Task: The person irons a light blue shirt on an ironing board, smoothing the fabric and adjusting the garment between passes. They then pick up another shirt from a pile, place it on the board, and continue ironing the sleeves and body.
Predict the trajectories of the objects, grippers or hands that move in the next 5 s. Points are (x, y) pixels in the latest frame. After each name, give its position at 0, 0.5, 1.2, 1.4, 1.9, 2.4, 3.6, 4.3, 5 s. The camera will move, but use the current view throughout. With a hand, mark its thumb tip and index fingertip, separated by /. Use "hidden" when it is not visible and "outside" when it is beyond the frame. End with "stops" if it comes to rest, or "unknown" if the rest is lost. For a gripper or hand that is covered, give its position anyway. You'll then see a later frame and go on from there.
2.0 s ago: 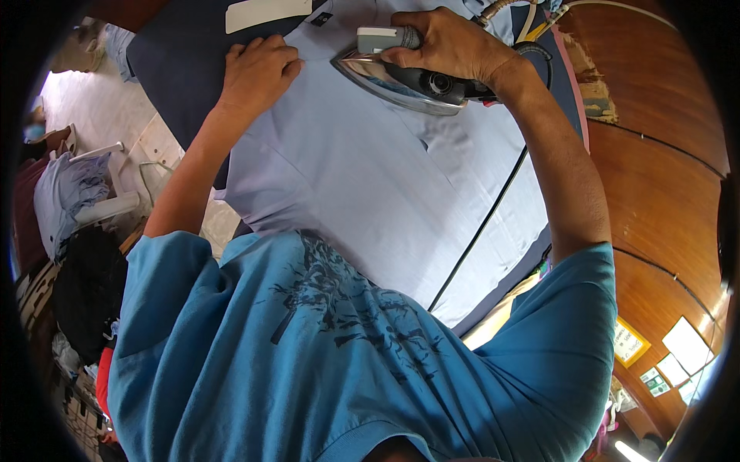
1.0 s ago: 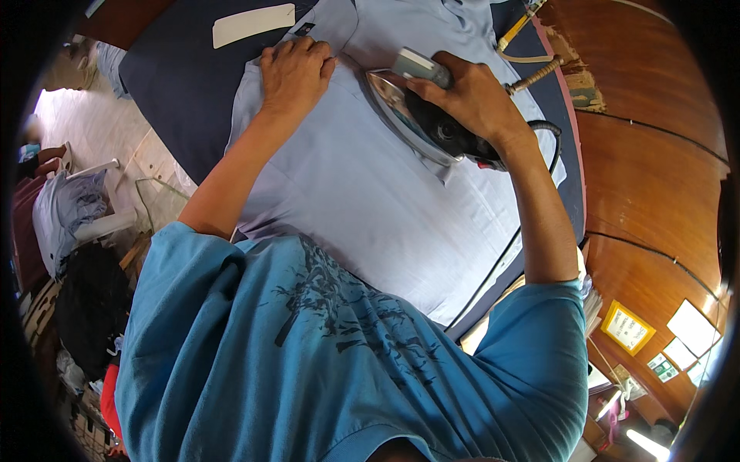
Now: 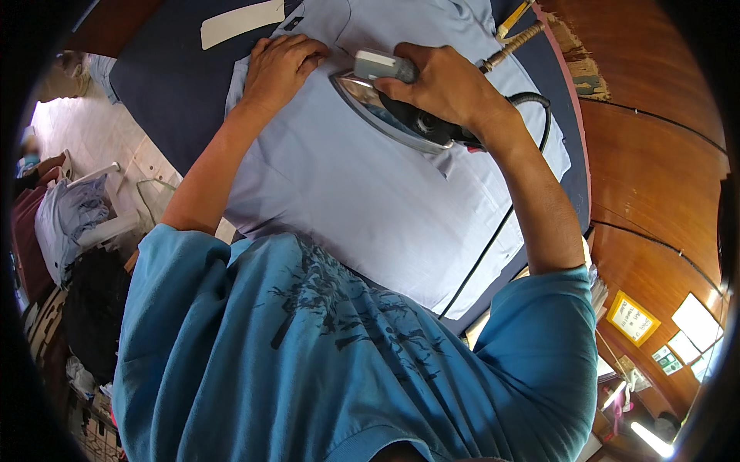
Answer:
black and silver steam iron: (405, 110) (415, 126) (485, 166) (484, 169) (471, 176) (440, 141) (353, 84) (377, 83) (306, 82)
light blue round-neck shirt: (387, 179) (387, 179) (387, 179) (387, 179) (387, 179) (387, 179) (376, 159) (369, 158) (377, 156)
left hand: (316, 58)/(318, 51) (317, 54)/(319, 48) (318, 103)/(344, 76) (356, 92)/(378, 59) (352, 68)/(372, 32) (307, 67)/(312, 25) (256, 72)/(244, 71) (241, 75)/(230, 76) (232, 76)/(225, 77)
right hand: (382, 83)/(399, 58) (392, 107)/(411, 84) (494, 130)/(503, 127) (488, 135)/(498, 128) (472, 152)/(482, 144) (433, 101)/(443, 87) (319, 69)/(330, 36) (364, 63)/(365, 29) (274, 62)/(290, 19)

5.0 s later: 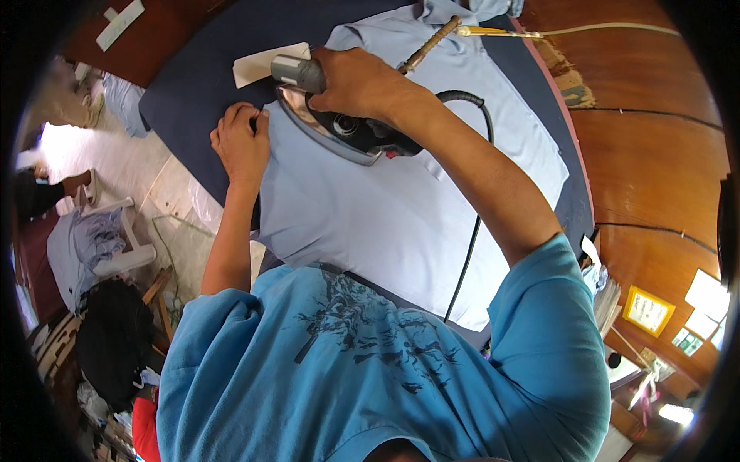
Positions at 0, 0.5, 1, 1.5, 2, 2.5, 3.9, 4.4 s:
black and silver steam iron: (338, 121) (422, 91) (471, 119) (479, 93) (424, 58) (459, 101) (402, 268) (389, 229)
light blue round-neck shirt: (399, 185) (399, 172) (406, 163) (404, 156) (406, 154) (404, 180) (407, 184) (398, 262)
left hand: (262, 115)/(255, 116) (263, 117)/(255, 119) (367, 14)/(356, 3) (400, 9)/(389, 3) (355, 16)/(347, 11) (340, 8)/outside (252, 162)/(245, 148) (260, 179)/(246, 165)
right hand: (310, 103)/(317, 64) (417, 61)/(421, 39) (477, 103)/(478, 80) (476, 54)/(491, 64) (411, 10)/(429, 17) (471, 69)/(483, 60) (390, 259)/(402, 229) (375, 211)/(383, 174)

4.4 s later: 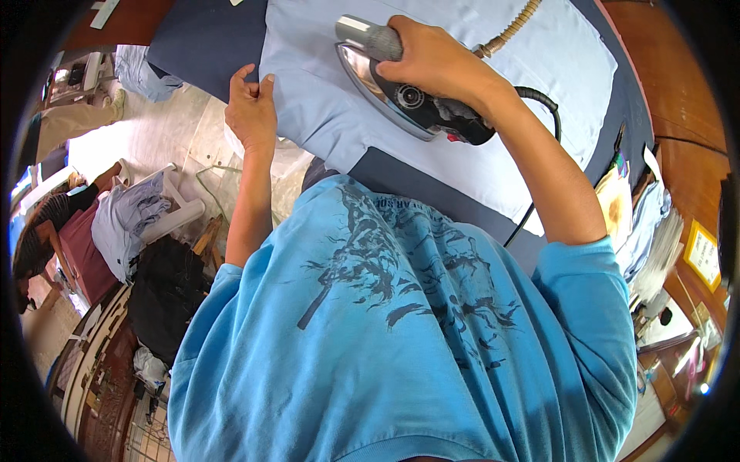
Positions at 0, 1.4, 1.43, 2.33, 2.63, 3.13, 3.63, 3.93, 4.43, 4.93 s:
black and silver steam iron: (407, 90) (518, 131) (531, 140) (523, 190) (514, 170) (577, 216) (601, 241) (609, 232) (640, 219) (640, 219)
light blue round-neck shirt: (434, 144) (467, 67) stops
left hand: (270, 79)/(254, 71) (410, 105)/(413, 67) (409, 106)/(412, 69) (391, 115)/(395, 80) (387, 114)/(390, 79) (386, 116)/(392, 82) (376, 123)/(379, 89) (379, 127)/(379, 95) (381, 133)/(380, 99) outside
right hand: (382, 66)/(390, 37) (502, 100)/(511, 78) (517, 106)/(525, 84) (506, 170)/(509, 138) (491, 149)/(493, 118) (581, 200)/(587, 189) (613, 237)/(617, 231) (625, 222)/(630, 227) (576, 114)/(593, 113) (601, 55)/(606, 53)

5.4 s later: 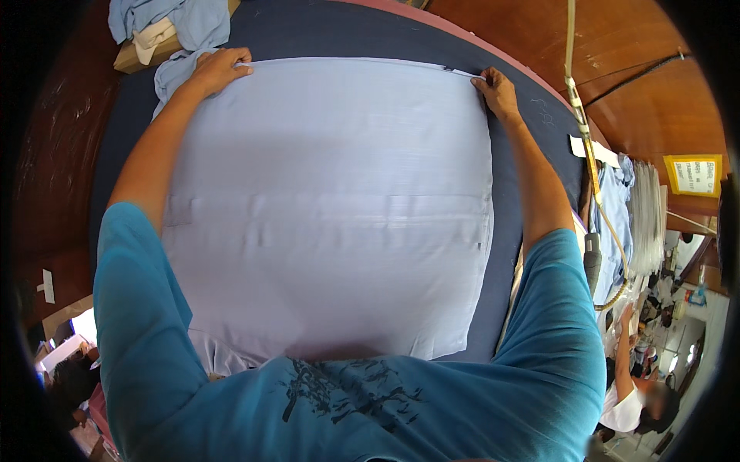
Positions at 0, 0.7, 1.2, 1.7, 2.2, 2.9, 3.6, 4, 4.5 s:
black and silver steam iron: (591, 263) (591, 263) (591, 263) (591, 263) (591, 263) (591, 263) (513, 189) (396, 87) (340, 72)
left hand: (249, 71)/(242, 66) (248, 72)/(242, 65) (249, 71)/(242, 66) (250, 69)/(242, 67) (259, 66)/(253, 56) (272, 92)/(277, 64) (302, 91)/(309, 65) (270, 69)/(278, 55) (256, 61)/(252, 58)
right hand: (475, 80)/(483, 79) (470, 94)/(476, 94) (464, 90)/(470, 82) (461, 67)/(464, 69) (454, 73)/(465, 62) (565, 231)/(587, 211) (515, 162)/(525, 131) (372, 42)/(398, 36) (316, 33)/(343, 22)

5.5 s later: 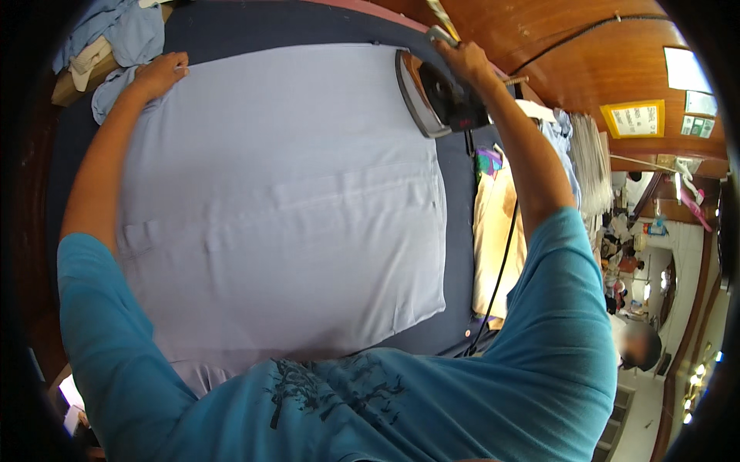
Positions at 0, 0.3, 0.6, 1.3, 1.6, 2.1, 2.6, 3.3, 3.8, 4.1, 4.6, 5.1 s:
black and silver steam iron: (437, 95) (431, 94) (426, 109) (418, 217) (406, 222) (400, 223) (386, 222) (454, 202) (511, 224) (524, 228) (534, 258) (534, 258)
light blue round-neck shirt: (283, 208) (279, 209) (286, 209) (257, 216) stops
left hand: (182, 71)/(176, 70) (179, 70)/(173, 69) (185, 69)/(179, 64) (225, 186)/(219, 180) (218, 183)/(214, 184) (317, 213)/(305, 178) (297, 204)/(295, 169) (343, 202)/(334, 165) (426, 277)/(437, 245) (444, 277)/(456, 249) (237, 274)/(222, 249) (143, 294)/(117, 280)
right hand: (431, 38)/(451, 49) (429, 34)/(445, 44) (423, 49)/(434, 48) (402, 192)/(413, 165) (388, 197)/(403, 170) (383, 195)/(400, 169) (364, 195)/(378, 162) (446, 147)/(458, 136) (519, 183)/(528, 168) (530, 192)/(541, 185) (479, 174)/(495, 145) (396, 162)/(408, 129)

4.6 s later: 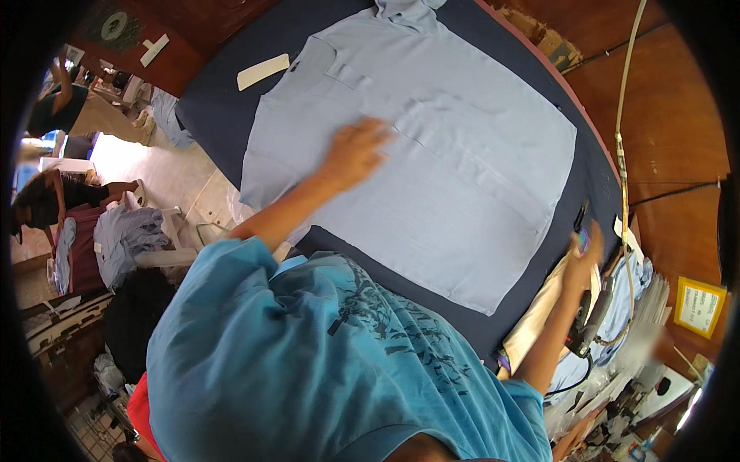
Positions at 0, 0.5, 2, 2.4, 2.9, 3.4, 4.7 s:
black and silver steam iron: (587, 318) (587, 318) (557, 282) (351, 126) (320, 103) (310, 118) (351, 95)
left hand: (386, 161)/(395, 137) (303, 112)/(294, 87) (323, 92)/(322, 82) (316, 93)/(321, 81) (311, 94)/(318, 79) (307, 96)/(315, 78) (309, 100)/(317, 82)
right hand: (576, 235)/(596, 224) (528, 194)/(548, 181) (584, 264)/(588, 269) (376, 93)/(410, 102) (334, 85)/(366, 89) (329, 99)/(361, 107) (367, 70)/(397, 85)

